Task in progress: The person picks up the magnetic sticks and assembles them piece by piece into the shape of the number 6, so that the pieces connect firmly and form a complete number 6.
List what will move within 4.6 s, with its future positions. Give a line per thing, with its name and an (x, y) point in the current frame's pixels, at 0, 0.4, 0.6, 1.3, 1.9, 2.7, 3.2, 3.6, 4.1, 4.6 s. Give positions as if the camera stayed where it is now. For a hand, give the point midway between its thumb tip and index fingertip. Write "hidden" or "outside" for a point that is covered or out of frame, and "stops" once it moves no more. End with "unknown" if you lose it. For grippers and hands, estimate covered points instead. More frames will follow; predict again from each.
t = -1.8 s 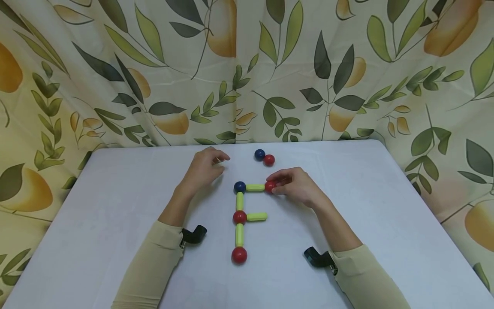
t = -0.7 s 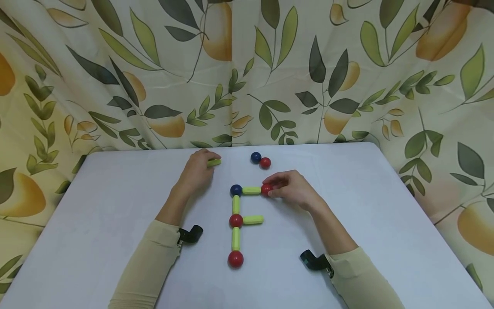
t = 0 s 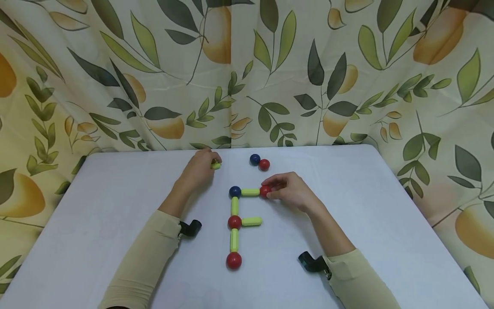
lime green magnetic stick: (214, 167) (214, 167) (215, 168) (219, 175) (223, 186) (232, 200) (244, 213) (252, 226) (256, 241) (255, 252)
left hand: (224, 165) (225, 167) (226, 168) (232, 175) (236, 187) (245, 200) (258, 215) (265, 227) (268, 242) (269, 251)

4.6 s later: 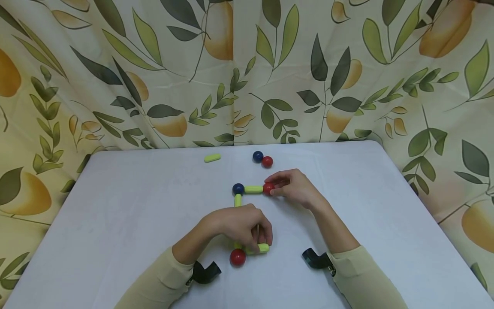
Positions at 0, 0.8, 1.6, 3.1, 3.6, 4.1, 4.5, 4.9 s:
left hand: (272, 249) (271, 255) (271, 257) (266, 205) (249, 182) (247, 186) stops

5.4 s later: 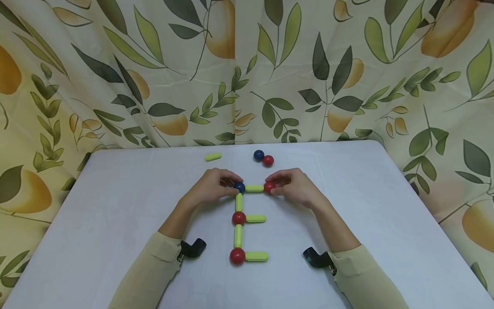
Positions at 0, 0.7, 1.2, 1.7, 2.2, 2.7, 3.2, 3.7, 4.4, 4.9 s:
red magnetic ball: (268, 160) (268, 160) (268, 161) (269, 162) (272, 164) (278, 169) (277, 180) (274, 194) (272, 212) (272, 217)
right hand: (278, 186) (282, 170) (277, 158) (278, 160) (282, 162) (287, 168) (287, 179) (282, 193) (279, 211) (279, 217)

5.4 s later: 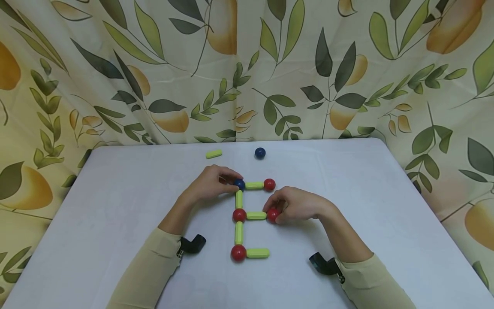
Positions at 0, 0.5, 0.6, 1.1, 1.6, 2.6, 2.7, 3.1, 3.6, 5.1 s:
left hand: (249, 185) (249, 185) (249, 185) (249, 184) (248, 183) (248, 183) (248, 183) (248, 183) (248, 183) (223, 152)
right hand: (278, 217) (277, 218) (277, 218) (278, 216) (278, 215) (283, 183) (281, 180) (277, 179) stops

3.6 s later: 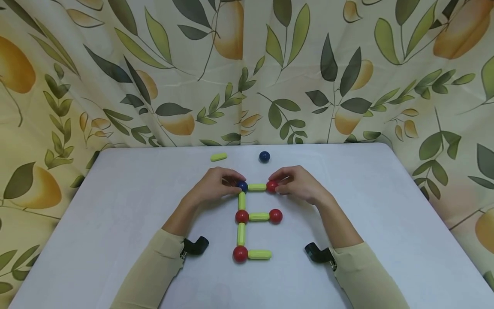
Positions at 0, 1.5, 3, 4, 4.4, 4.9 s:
lime green magnetic stick: (218, 157) (219, 155) (228, 167) (249, 191) (257, 198) (267, 209)
left hand: (252, 186) (228, 155) (239, 165) (262, 187) (269, 194) (278, 205)

